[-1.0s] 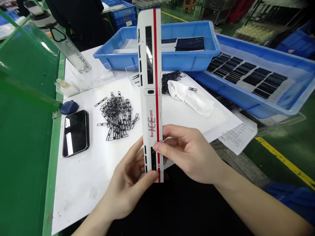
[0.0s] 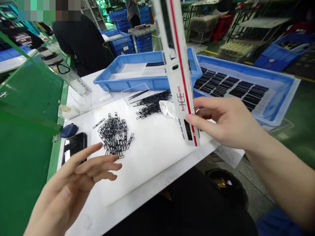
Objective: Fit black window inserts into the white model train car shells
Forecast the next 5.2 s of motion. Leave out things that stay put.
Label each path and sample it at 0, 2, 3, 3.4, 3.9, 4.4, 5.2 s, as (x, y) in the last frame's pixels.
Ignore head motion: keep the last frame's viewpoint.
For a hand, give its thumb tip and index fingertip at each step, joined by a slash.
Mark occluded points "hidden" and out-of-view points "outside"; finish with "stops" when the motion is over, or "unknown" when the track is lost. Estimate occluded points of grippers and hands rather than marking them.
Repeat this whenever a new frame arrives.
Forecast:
white model train car shell with red stripe: (177, 72) (140, 165) (139, 168) (139, 165) (141, 163) (139, 166) (142, 176)
long black window frame insert: hidden (140, 95) (194, 119) (170, 141) (166, 139) (164, 141) (150, 148)
left hand: (60, 171)/(97, 142) (131, 172)/(139, 153) (130, 171)/(138, 152) (143, 164)/(150, 152) (143, 161)/(148, 158) (146, 162)/(148, 158) (143, 180)/(146, 159)
right hand: (185, 119)/(178, 119) (137, 93)/(134, 94) (197, 107)/(197, 113) (168, 134)/(168, 138) (163, 134)/(164, 137) (159, 136)/(162, 138) (141, 171)/(143, 164)

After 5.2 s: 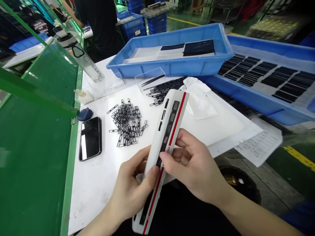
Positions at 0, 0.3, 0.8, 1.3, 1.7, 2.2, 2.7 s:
white model train car shell with red stripe: (158, 161) (160, 159) (155, 162) (156, 164) (155, 169) (158, 166) (158, 167)
long black window frame insert: (167, 133) (164, 136) (162, 137) (164, 140) (165, 140) (166, 141) (167, 144)
left hand: (159, 164)/(162, 145) (161, 171)/(161, 150) (157, 167)/(159, 149) (157, 170)/(158, 150) (157, 168)/(161, 149) (158, 168)/(160, 151) (158, 170)/(161, 152)
right hand: (159, 156)/(161, 149) (155, 164)/(157, 153) (153, 155)/(153, 148) (159, 154)/(151, 145) (160, 143)/(157, 139) (164, 130)/(166, 124) (167, 130)/(167, 119)

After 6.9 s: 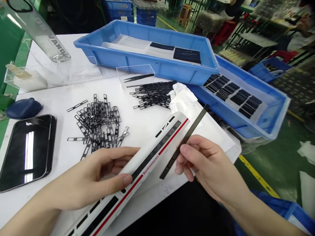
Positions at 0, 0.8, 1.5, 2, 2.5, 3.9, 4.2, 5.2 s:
white model train car shell with red stripe: (127, 180) (125, 185) (123, 187) (124, 187) (123, 186) (136, 182) (138, 183) (144, 191)
dark tinted window strip: (185, 141) (177, 139) (151, 156) (152, 154) (152, 154) (159, 133) (158, 134) (164, 143)
left hand: (135, 176)/(149, 152) (137, 177)/(151, 154) (138, 173)/(152, 156) (138, 174)/(152, 156) (140, 178)/(153, 158) (143, 180)/(139, 145) (146, 181)/(141, 144) (151, 184)/(145, 147)
right hand: (177, 147)/(178, 156) (188, 152)/(177, 147) (164, 143)/(156, 148) (164, 142)/(156, 146) (162, 142)/(157, 146) (137, 164)/(138, 148) (140, 159)/(138, 144) (164, 125)/(164, 118)

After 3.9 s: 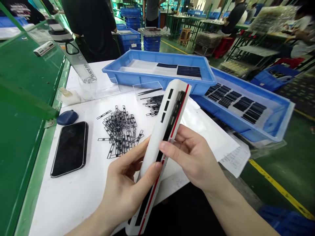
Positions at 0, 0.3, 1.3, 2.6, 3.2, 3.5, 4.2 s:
white model train car shell with red stripe: (157, 157) (159, 158) (163, 163) (168, 159) (183, 171) (212, 208) (233, 216)
dark tinted window strip: (171, 126) (170, 127) (175, 133) (175, 134) (186, 142) (203, 165) (222, 179)
left hand: (161, 160)/(158, 135) (163, 160)/(159, 135) (166, 162)/(161, 139) (167, 162)/(162, 141) (178, 165)/(178, 149) (197, 176)/(201, 176) (204, 184)/(202, 156)
right hand: (158, 144)/(158, 135) (160, 141)/(158, 132) (174, 119)/(174, 116) (184, 100)/(178, 107) (196, 118)/(192, 131) (213, 136)/(214, 157) (242, 154)/(238, 161)

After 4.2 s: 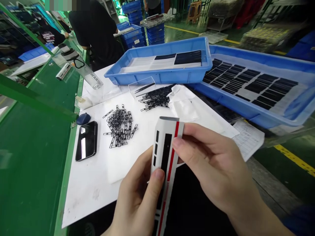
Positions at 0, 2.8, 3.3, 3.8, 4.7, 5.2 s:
white model train car shell with red stripe: (161, 184) hidden (121, 192) (149, 189) (168, 184) (165, 191)
dark tinted window strip: (165, 159) hidden (114, 184) (151, 173) (172, 180) (167, 177)

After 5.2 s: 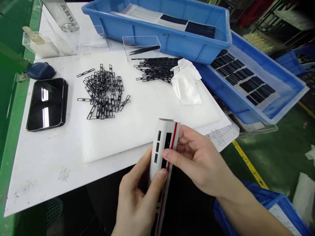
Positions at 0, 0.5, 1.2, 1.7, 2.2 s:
white model train car shell with red stripe: (161, 174) (162, 170) (168, 149) (162, 144) (160, 147)
dark tinted window strip: (165, 159) (167, 157) (176, 139) (172, 136) (164, 130)
left hand: (164, 169)/(158, 146) (163, 169)/(156, 144) (165, 171)/(163, 147) (162, 173)/(155, 141) (160, 173)/(149, 141)
right hand: (162, 152)/(164, 147) (166, 139)/(166, 141) (184, 124)/(182, 116) (166, 142)/(167, 134) (151, 153)/(155, 147)

